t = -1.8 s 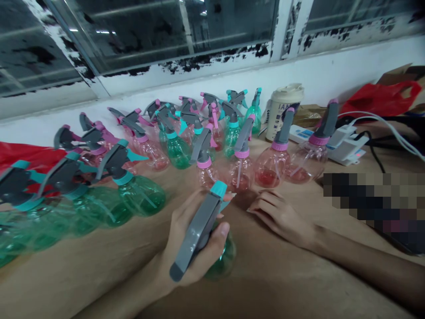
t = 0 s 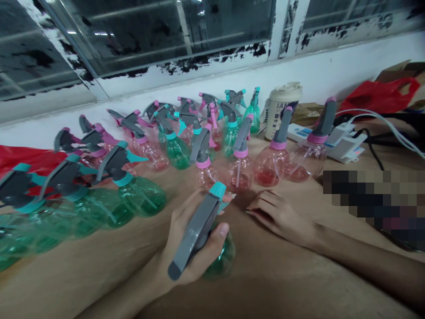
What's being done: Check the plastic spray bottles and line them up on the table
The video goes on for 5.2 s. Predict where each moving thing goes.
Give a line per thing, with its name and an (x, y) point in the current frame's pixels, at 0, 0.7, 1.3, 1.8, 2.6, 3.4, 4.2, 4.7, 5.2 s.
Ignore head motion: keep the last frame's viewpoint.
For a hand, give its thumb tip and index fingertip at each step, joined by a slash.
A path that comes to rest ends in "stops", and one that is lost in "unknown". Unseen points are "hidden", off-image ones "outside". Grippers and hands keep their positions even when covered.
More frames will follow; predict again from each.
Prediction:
green spray bottle with grey and teal trigger: (211, 241) (211, 241) (209, 242) (209, 242) (205, 244) (206, 241) (213, 246) (213, 256) (186, 234)
left hand: (223, 225)/(237, 202) (221, 222)/(231, 207) (219, 221)/(229, 206) (217, 224)/(231, 204) (214, 223)/(222, 216) (221, 220)/(234, 204) (224, 221)/(230, 219) (235, 230)/(239, 205) unknown
right hand: (254, 213)/(249, 213) (250, 221)/(242, 207) (249, 223)/(238, 202) (249, 226)/(238, 209) stops

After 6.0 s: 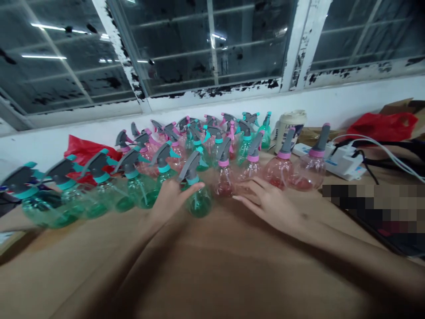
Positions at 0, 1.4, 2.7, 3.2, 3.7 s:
green spray bottle with grey and teal trigger: (196, 188) (196, 171) stops
pink spray bottle with grey and pink trigger: (224, 171) (224, 180) (210, 215) (220, 236) (231, 222)
left hand: (201, 184)/(192, 188) (202, 168)/(194, 165) (205, 231)/(202, 200) (227, 219)/(231, 200) (237, 213)/(244, 195)
right hand: (240, 198)/(237, 189) (219, 184)/(230, 175) (208, 230)/(218, 202) (221, 279)/(223, 226) (260, 260)/(251, 233)

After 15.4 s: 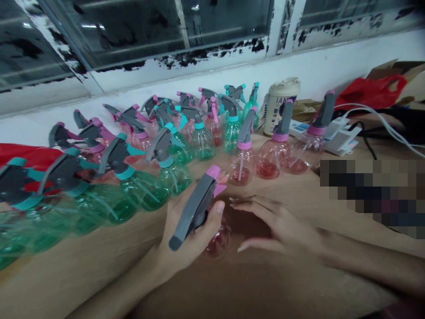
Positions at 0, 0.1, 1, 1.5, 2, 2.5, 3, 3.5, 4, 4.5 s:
pink spray bottle with grey and pink trigger: (209, 222) (209, 214) (212, 169) (209, 162) (207, 163) (205, 163) stops
pink spray bottle with grey and pink trigger: (243, 154) (243, 154) (243, 154) (243, 154) (243, 154) (243, 154) (243, 154) (243, 160) (250, 205) (225, 208)
right hand: (243, 248)/(232, 207) (230, 267)/(222, 207) (203, 181)/(217, 164) (200, 174)/(214, 154) (205, 179)/(213, 152) (203, 180)/(210, 151) (255, 159)/(254, 155) (237, 172)/(247, 154) (240, 233)/(246, 200) (233, 247)/(229, 197)

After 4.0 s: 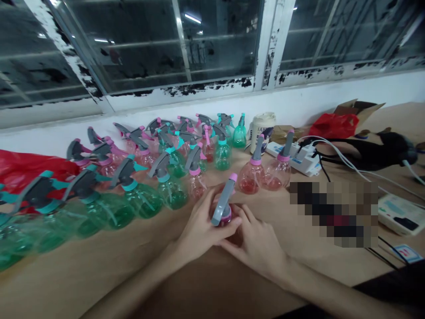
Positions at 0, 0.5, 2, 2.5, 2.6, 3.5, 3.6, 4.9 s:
pink spray bottle with grey and pink trigger: (226, 216) (208, 218) (201, 207) stops
left hand: (234, 218)/(229, 189) (213, 208)/(217, 192) (207, 203)/(217, 193) (207, 203)/(215, 193) (208, 203)/(215, 193) (206, 200)/(214, 194) (207, 202)/(215, 193) (205, 202)/(212, 197)
right hand: (218, 238)/(226, 212) (213, 250)/(213, 209) (234, 225)/(228, 208) (233, 232)/(228, 211) (233, 232)/(228, 212) (233, 235)/(228, 213) (234, 233)/(228, 213) (241, 219)/(236, 216)

